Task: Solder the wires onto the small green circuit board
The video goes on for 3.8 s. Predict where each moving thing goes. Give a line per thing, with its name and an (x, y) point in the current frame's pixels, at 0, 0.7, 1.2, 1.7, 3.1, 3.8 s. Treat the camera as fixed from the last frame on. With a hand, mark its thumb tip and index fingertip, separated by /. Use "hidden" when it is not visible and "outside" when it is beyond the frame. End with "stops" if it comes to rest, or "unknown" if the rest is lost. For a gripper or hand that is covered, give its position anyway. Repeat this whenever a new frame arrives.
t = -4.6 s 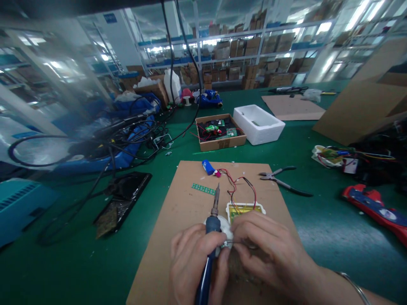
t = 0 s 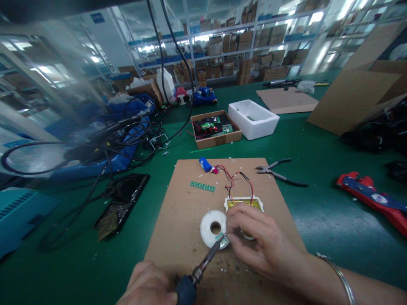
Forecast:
blue-handled soldering iron: hidden hidden (202, 225) (204, 221) (202, 226) (223, 190)
white housing with yellow-taped board and wires: (244, 207) (244, 207) (244, 207) (244, 208) (243, 214) (250, 213)
right hand: (235, 233)/(231, 240) (234, 233)/(230, 240) (235, 235)/(232, 243) (235, 235)/(234, 237) (245, 212)/(244, 215) (258, 232)/(244, 226)

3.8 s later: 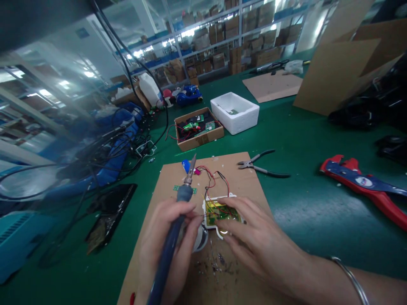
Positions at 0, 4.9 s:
right hand: (228, 233)/(215, 228) (229, 226)/(223, 225)

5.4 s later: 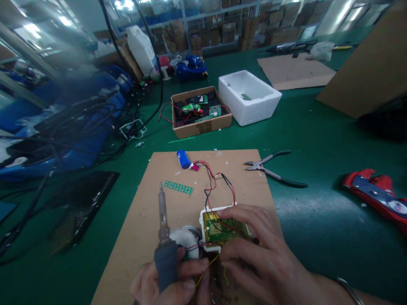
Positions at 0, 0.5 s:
right hand: (232, 252)/(227, 262) (243, 249)/(242, 260)

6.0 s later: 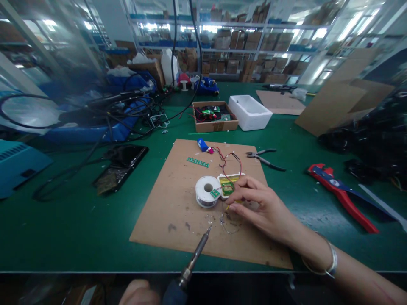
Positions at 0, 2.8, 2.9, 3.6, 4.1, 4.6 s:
right hand: (231, 204)/(229, 206) (261, 216)/(252, 208) (259, 217)/(252, 212) (225, 189)/(225, 194) (224, 192)/(223, 197) (224, 191)/(222, 197)

